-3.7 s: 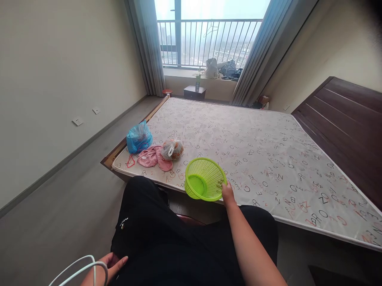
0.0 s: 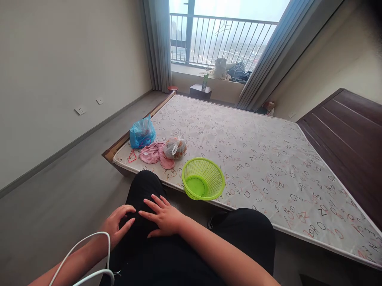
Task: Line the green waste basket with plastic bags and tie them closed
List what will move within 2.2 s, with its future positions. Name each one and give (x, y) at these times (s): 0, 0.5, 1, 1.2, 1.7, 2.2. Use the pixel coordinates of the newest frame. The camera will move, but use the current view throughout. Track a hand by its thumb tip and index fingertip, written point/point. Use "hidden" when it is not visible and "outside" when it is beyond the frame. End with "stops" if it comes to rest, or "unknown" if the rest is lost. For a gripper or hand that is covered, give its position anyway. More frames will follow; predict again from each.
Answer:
left hand: (135, 219)/(135, 216) (145, 221)/(144, 202) (143, 224)/(143, 205) (141, 224)/(142, 206) (138, 231)/(138, 208) (135, 241)/(131, 214)
right hand: (147, 240)/(140, 211) (153, 226)/(154, 197) (154, 223)/(151, 203) (152, 221)/(150, 202) (152, 225)/(154, 200) (151, 225)/(155, 198)

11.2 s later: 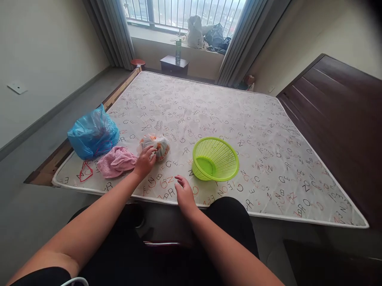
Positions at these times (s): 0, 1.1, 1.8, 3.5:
white plastic bag with orange print: (155, 147) (159, 158) (166, 165) (158, 166)
left hand: (154, 155)/(156, 150) (159, 172)/(163, 161) (164, 164)/(167, 157) (136, 139)/(138, 148)
right hand: (177, 183)/(175, 177) (172, 172)/(166, 162) (173, 168)/(171, 165) (178, 163)/(180, 152)

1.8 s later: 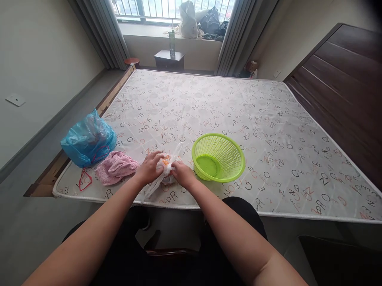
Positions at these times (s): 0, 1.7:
white plastic bag with orange print: (165, 168) (155, 171)
left hand: (162, 167)/(165, 160) (129, 143)/(132, 153)
right hand: (173, 170)/(171, 167) (177, 165)/(179, 153)

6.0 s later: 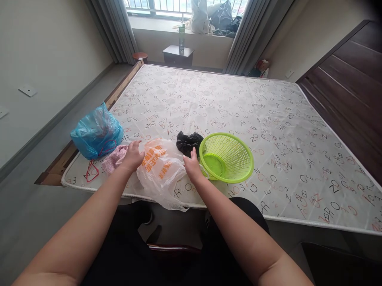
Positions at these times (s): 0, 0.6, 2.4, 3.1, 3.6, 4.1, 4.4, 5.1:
white plastic bag with orange print: (161, 168) (169, 178) (163, 175) (163, 174) (165, 174) (167, 200) stops
blue drawstring plastic bag: (97, 133) (97, 133) (98, 134) hidden hidden hidden (173, 173) (168, 169)
left hand: (144, 151)/(142, 142) (167, 175)/(166, 163) (108, 163)/(101, 157) unknown

